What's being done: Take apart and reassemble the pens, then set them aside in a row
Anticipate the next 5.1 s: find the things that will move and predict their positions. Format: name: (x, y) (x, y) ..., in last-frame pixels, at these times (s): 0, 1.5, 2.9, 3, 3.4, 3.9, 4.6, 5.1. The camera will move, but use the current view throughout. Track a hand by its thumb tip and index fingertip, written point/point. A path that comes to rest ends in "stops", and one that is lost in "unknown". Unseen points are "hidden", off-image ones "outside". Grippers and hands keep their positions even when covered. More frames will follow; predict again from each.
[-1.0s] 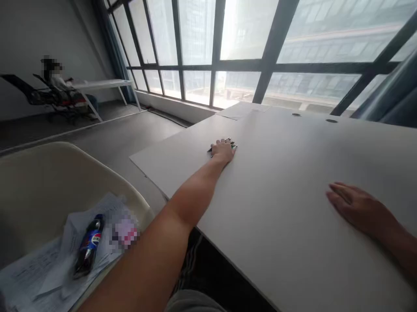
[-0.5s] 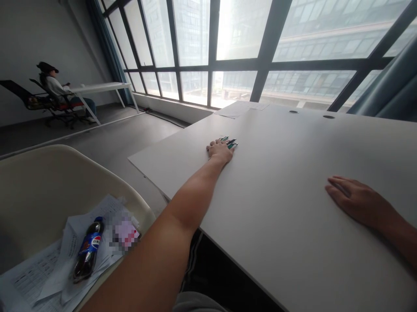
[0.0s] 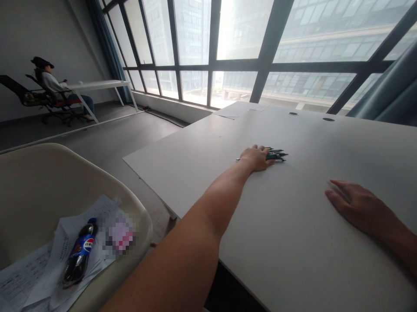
bunch of pens: (270, 155) (317, 176) (319, 168) (319, 167) (323, 166) stops
green pen with black grip: hidden hidden hidden hidden (320, 172) (310, 161) (317, 171) (316, 173)
left hand: (278, 161)/(271, 151) (326, 161)/(315, 162) (306, 172)/(311, 161) (305, 170)/(310, 161) (304, 162)/(304, 163) (326, 174)/(322, 177) (304, 173)/(302, 169) (303, 173)/(303, 167)
right hand: (327, 190)/(329, 181) (322, 188)/(328, 170) (335, 179)/(331, 176) (339, 178)/(336, 175) (348, 185)/(346, 184) (322, 183)/(318, 181) (341, 180)/(340, 174) (340, 181)/(334, 182)

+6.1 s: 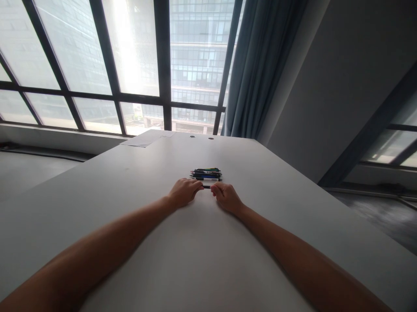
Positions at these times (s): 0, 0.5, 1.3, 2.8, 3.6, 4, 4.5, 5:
green pen with black grip: (203, 186) (202, 184) (202, 183) (200, 184) (202, 183) (198, 186) (189, 188) (185, 188)
left hand: (203, 188)/(202, 190) (202, 186)/(201, 185) (202, 184)/(200, 185) (202, 186)/(199, 185) (199, 184)/(201, 182) (200, 189)/(203, 185) (205, 190)/(205, 192) (202, 189)/(203, 190)
right hand: (211, 186)/(212, 195) (212, 184)/(212, 191) (208, 189)/(210, 182) (211, 185)/(210, 186) (215, 186)/(213, 184) (211, 189)/(209, 188) (209, 192)/(206, 190) (225, 188)/(223, 186)

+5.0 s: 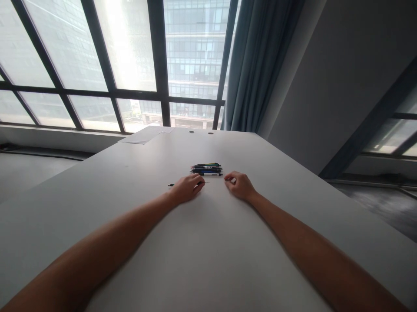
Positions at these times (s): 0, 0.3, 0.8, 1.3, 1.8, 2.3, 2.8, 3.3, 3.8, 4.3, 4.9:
green pen with black grip: (186, 184) (185, 184) (186, 184) (186, 184) (183, 184) (181, 184) (181, 183) (182, 183) (182, 182) (177, 177) (195, 176)
left hand: (203, 184)/(204, 185) (203, 184)/(204, 185) (203, 185)/(204, 186) (205, 186)/(206, 188) (202, 182)/(203, 185) (200, 181)/(201, 184) (200, 182)/(200, 185) (199, 184)/(203, 185) (202, 182)/(202, 183) (188, 177)/(198, 171) (198, 179)/(207, 170)
right hand: (226, 182)/(224, 181) (228, 182)/(226, 182) (223, 182)/(221, 179) (212, 187)/(210, 185) (223, 178)/(223, 180) (219, 182)/(220, 184) (218, 181)/(220, 182) (218, 181)/(217, 179) (219, 179)/(216, 181) (213, 180)/(212, 182) (211, 180)/(210, 177)

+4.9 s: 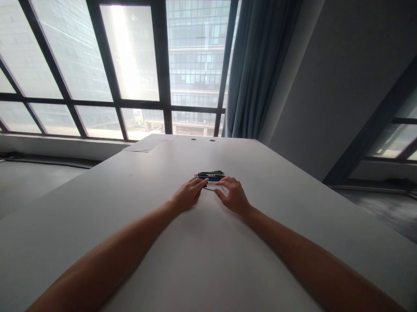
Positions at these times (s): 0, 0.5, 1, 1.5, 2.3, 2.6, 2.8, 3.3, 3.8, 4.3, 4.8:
green pen with black grip: (199, 185) (209, 188) (209, 184) (205, 184) (204, 186) (203, 185) (204, 187) (199, 183) (180, 182) (173, 187) (174, 186)
left hand: (202, 188)/(211, 179) (210, 194)/(215, 183) (190, 187)/(194, 188) (192, 187)/(193, 190) (187, 188)/(190, 192) (185, 188)/(189, 192) (189, 188)/(191, 193) (193, 185)/(196, 183) (177, 181)/(179, 181) (169, 186)/(175, 185) (169, 185)/(176, 185)
right hand: (215, 189)/(214, 186) (210, 192)/(210, 190) (219, 183)/(218, 182) (217, 182)/(216, 182) (218, 184)/(215, 184) (218, 184)/(215, 183) (214, 187)/(212, 186) (207, 192)/(208, 181) (224, 179)/(222, 179) (224, 181)/(223, 183) (225, 181)/(223, 183)

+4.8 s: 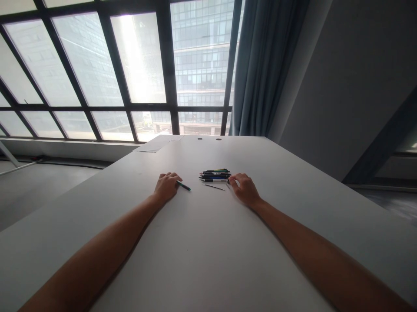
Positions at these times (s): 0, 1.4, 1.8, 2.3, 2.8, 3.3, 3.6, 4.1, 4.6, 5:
thin ink refill: (215, 187) (215, 187) (215, 187) (215, 187) (215, 187) (214, 189) (212, 194) (217, 184) (226, 188) (228, 190)
left hand: (176, 183)/(182, 182) (189, 185)/(195, 184) (191, 183)/(191, 184) (184, 180)/(181, 184) (186, 179)/(182, 183) (187, 185)/(190, 179) (188, 184)/(189, 185) (189, 179)/(191, 176) (190, 179)/(193, 176) (196, 182)/(198, 178)
right hand: (231, 179)/(229, 181) (233, 187)/(226, 184) (234, 188)/(229, 184) (234, 189)/(229, 186) (233, 188)/(229, 186) (220, 192)/(220, 192) (222, 193)/(221, 195) (227, 184)/(224, 185) (225, 189)/(216, 186) (222, 184)/(216, 181)

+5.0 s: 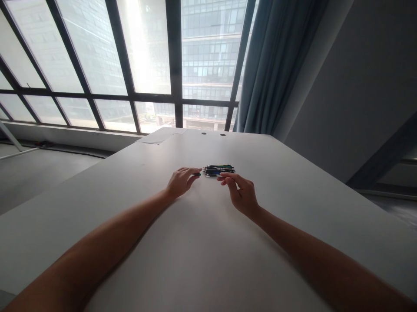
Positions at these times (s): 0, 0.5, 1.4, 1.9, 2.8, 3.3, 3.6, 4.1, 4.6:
green pen with black grip: (192, 175) (193, 177) (192, 169) (194, 177) (202, 188) stops
thin ink refill: (233, 185) (230, 185) (224, 177) (221, 179) (216, 187) (215, 187) (215, 188) (215, 189) hidden
left hand: (199, 176)/(202, 172) (202, 178)/(204, 174) (194, 169)/(200, 164) (204, 179)/(210, 175) (206, 190)/(213, 186) stops
right hand: (227, 179)/(220, 175) (223, 180)/(216, 177) (232, 181)/(230, 177) (232, 183)/(232, 186) (224, 186)/(217, 183) (221, 187)/(214, 185) (221, 187)/(214, 185) (219, 188)/(212, 187) (218, 190)/(214, 186)

